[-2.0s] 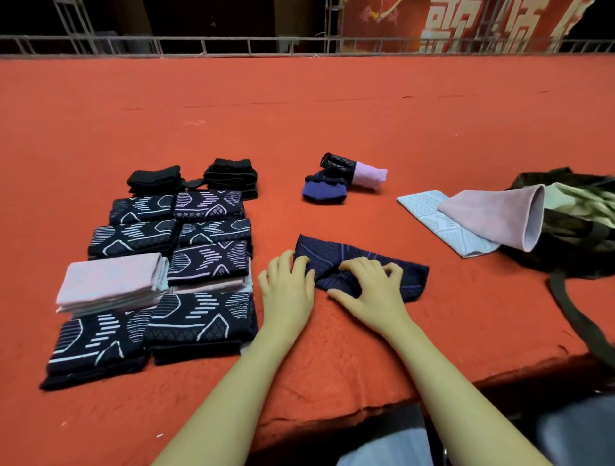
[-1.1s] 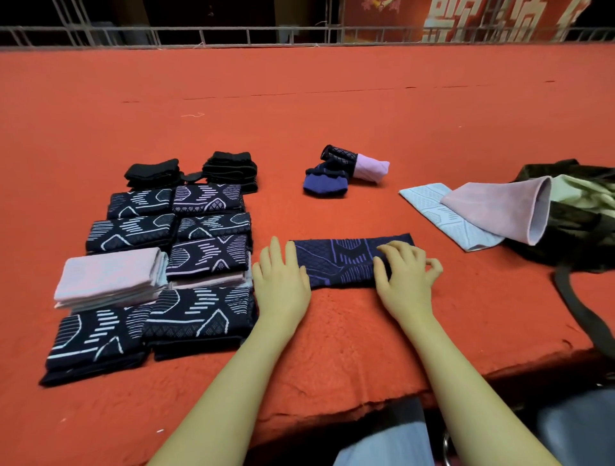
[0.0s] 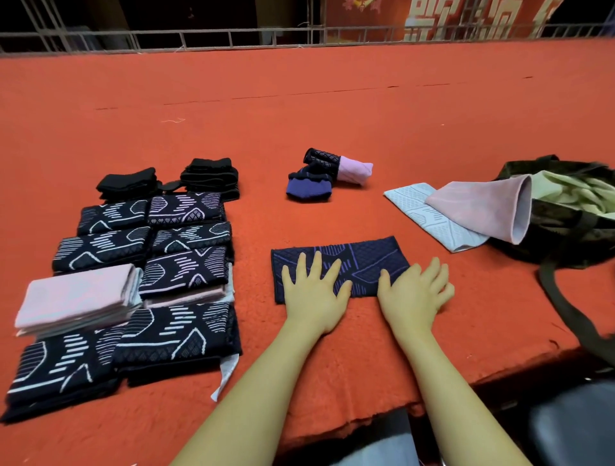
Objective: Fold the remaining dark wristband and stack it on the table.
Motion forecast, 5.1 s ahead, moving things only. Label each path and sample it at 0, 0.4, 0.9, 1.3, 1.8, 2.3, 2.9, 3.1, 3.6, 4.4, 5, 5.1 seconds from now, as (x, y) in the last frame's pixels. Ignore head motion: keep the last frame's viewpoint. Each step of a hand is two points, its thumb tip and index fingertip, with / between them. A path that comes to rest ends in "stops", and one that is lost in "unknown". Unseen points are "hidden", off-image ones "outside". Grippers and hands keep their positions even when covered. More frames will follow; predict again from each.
navy patterned wristband: (344, 266) (343, 267) (326, 266) (317, 266) (315, 267) (327, 260) (343, 263) (347, 266) (334, 264) (321, 258) (158, 272) (124, 285)
left hand: (347, 278)/(337, 255) (346, 279)/(334, 255) (311, 270)/(301, 248) (291, 288)/(276, 261) (289, 286)/(273, 277) (307, 243)/(286, 215) (336, 272)/(339, 246) (340, 272)/(346, 248) (326, 249)/(331, 219) (304, 262)/(296, 260) (82, 304)/(86, 286) (36, 321)/(40, 306)
right hand: (384, 279)/(413, 275) (391, 270)/(394, 260) (334, 259)/(334, 256) (321, 272)/(324, 272) (320, 285)/(321, 257) (322, 279)/(321, 264) (354, 273)/(359, 278) (362, 275)/(370, 272) (342, 267)/(345, 259) (325, 266)/(323, 254) (113, 296)/(113, 274) (68, 314)/(60, 294)

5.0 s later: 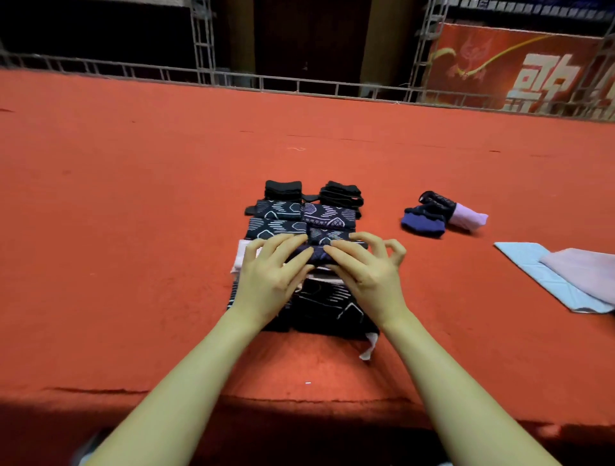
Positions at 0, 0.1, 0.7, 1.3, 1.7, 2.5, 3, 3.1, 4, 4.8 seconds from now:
navy patterned wristband: (317, 256) (291, 259) (275, 287) (265, 287) (263, 289) (232, 298) stops
navy patterned wristband: (424, 222) (424, 222) (424, 222) (424, 222) (424, 222) (424, 222) (426, 221) (426, 222) (442, 251) (450, 282)
left hand: (307, 257)/(306, 247) (278, 260)/(278, 252) (253, 292)/(243, 293) (240, 293)/(236, 279) (242, 303)/(234, 293) (406, 246)/(398, 238) (418, 222)/(415, 206) (417, 222)/(416, 203) (431, 250)/(432, 254) (442, 259)/(436, 249)
right hand: (328, 257)/(326, 243) (300, 261)/(298, 247) (276, 296)/(292, 274) (266, 302)/(288, 286) (266, 300)/(282, 291) (427, 247)/(428, 236) (444, 227)/(450, 219) (441, 223)/(447, 213) (450, 250)/(449, 256) (470, 269)/(462, 266)

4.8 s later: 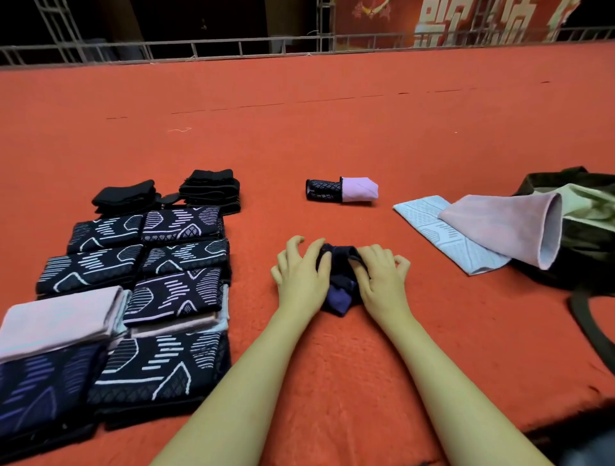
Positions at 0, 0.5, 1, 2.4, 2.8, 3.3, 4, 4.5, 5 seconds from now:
navy patterned wristband: (340, 277) (332, 270) (338, 281) (332, 289) (333, 283) (334, 314) (334, 312) (328, 303) (346, 304)
left hand: (325, 253)/(320, 239) (291, 239)/(286, 242) (295, 260)/(293, 246) (312, 296)/(309, 291) (311, 295)/(313, 287) (308, 276)/(310, 277) (320, 266)/(314, 266) (296, 278)/(275, 266) (357, 317)/(342, 281)
right hand: (354, 260)/(348, 256) (367, 249)/(363, 246) (374, 261)/(385, 245) (333, 299)/(331, 284) (362, 265)/(358, 277) (360, 265)/(369, 290) (351, 276)/(349, 277) (361, 269)/(358, 263) (389, 314)/(411, 311)

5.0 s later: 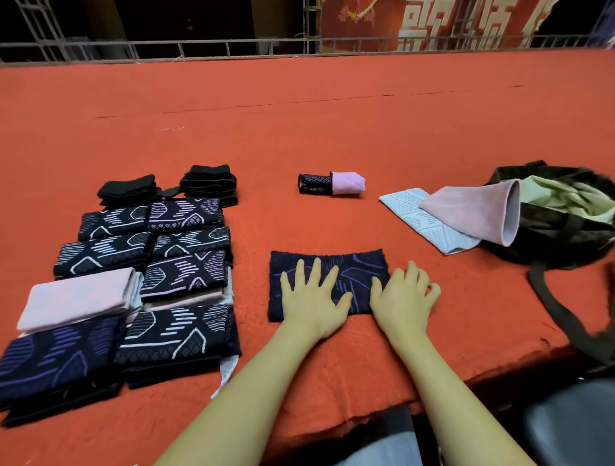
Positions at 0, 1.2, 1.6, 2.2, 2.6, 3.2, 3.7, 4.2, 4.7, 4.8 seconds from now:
navy patterned wristband: (338, 282) (308, 278) (311, 280) (338, 274) (337, 276) (308, 256) (164, 261) (77, 330) (94, 325) (97, 328)
left hand: (348, 290)/(334, 261) (285, 297)/(274, 270) (290, 292)/(273, 258) (327, 283)/(339, 259) (331, 284)/(340, 259) (293, 245)/(307, 222) (119, 285)/(110, 273) (14, 376)/outside (34, 359)/(44, 327) (39, 365)/(53, 334)
right hand: (377, 290)/(395, 287) (312, 295)/(308, 262) (326, 277)/(319, 264) (355, 268)/(357, 280) (351, 284)/(358, 284) (310, 259)/(308, 248) (153, 280)/(149, 270) (40, 366)/(39, 337) (62, 351)/(65, 326) (63, 360)/(74, 330)

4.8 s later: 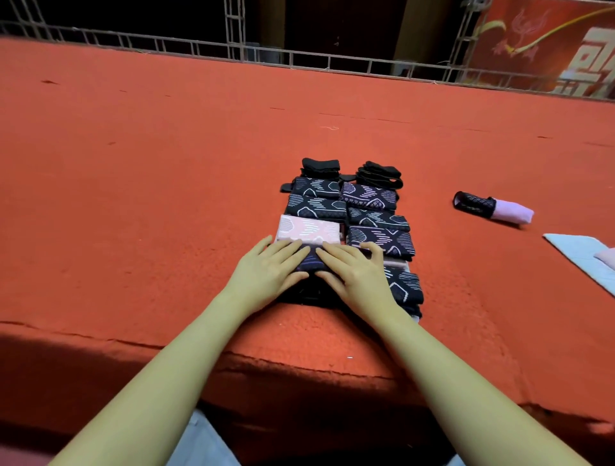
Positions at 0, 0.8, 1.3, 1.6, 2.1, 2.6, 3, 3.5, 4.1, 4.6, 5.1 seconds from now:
navy patterned wristband: (310, 258) (280, 266) stops
black wristband with lilac lining: (494, 208) (494, 208) (494, 208) (494, 204) (494, 215) (497, 256) (494, 273) (498, 278) (479, 273) (478, 274) (500, 274)
left hand: (305, 265)/(300, 250) (381, 234)/(377, 215) (467, 217)/(465, 201) (479, 215)/(482, 195) (480, 220)/(476, 213) (490, 253)/(486, 255) (498, 293)/(483, 273) (489, 286)/(489, 282) (470, 274)/(462, 269) (479, 293)/(467, 290) (489, 266)/(477, 269)
right hand: (319, 267)/(321, 251) (408, 236)/(399, 227) (492, 222)/(498, 209) (500, 219)/(518, 201) (499, 224)/(501, 236) (507, 264)/(504, 279) (512, 286)/(529, 271) (523, 281)/(519, 289) (496, 293)/(490, 282) (486, 293)/(487, 281) (501, 292)/(515, 289)

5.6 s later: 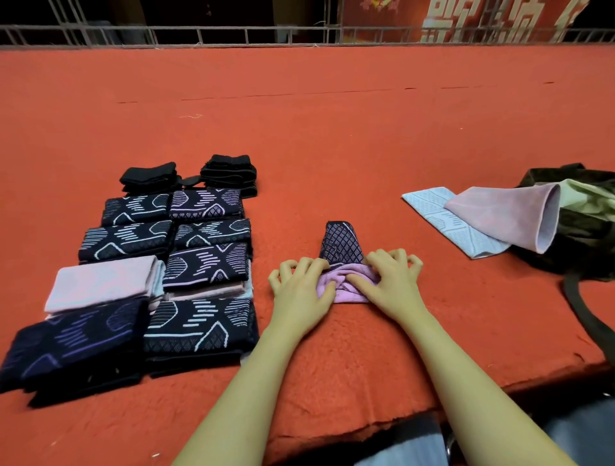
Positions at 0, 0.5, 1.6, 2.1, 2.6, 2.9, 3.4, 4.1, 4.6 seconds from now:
black wristband with lilac lining: (343, 263) (338, 266) (340, 262) (330, 259) (336, 262) (334, 270) (342, 279) (353, 273) (348, 270)
left hand: (335, 281)/(327, 269) (318, 266)/(310, 270) (338, 272)/(323, 264) (310, 266)/(301, 261) (317, 261)/(310, 273) (335, 277)/(317, 273) (318, 267)/(312, 266) (348, 301)/(335, 273) (314, 255)/(315, 250)
right hand: (350, 273)/(366, 274) (342, 299)/(350, 283) (346, 260)/(353, 271) (327, 285)/(343, 282) (343, 268)/(352, 282) (335, 249)/(313, 223) (362, 250)/(363, 256) (361, 243)/(362, 241) (361, 253)/(363, 260)

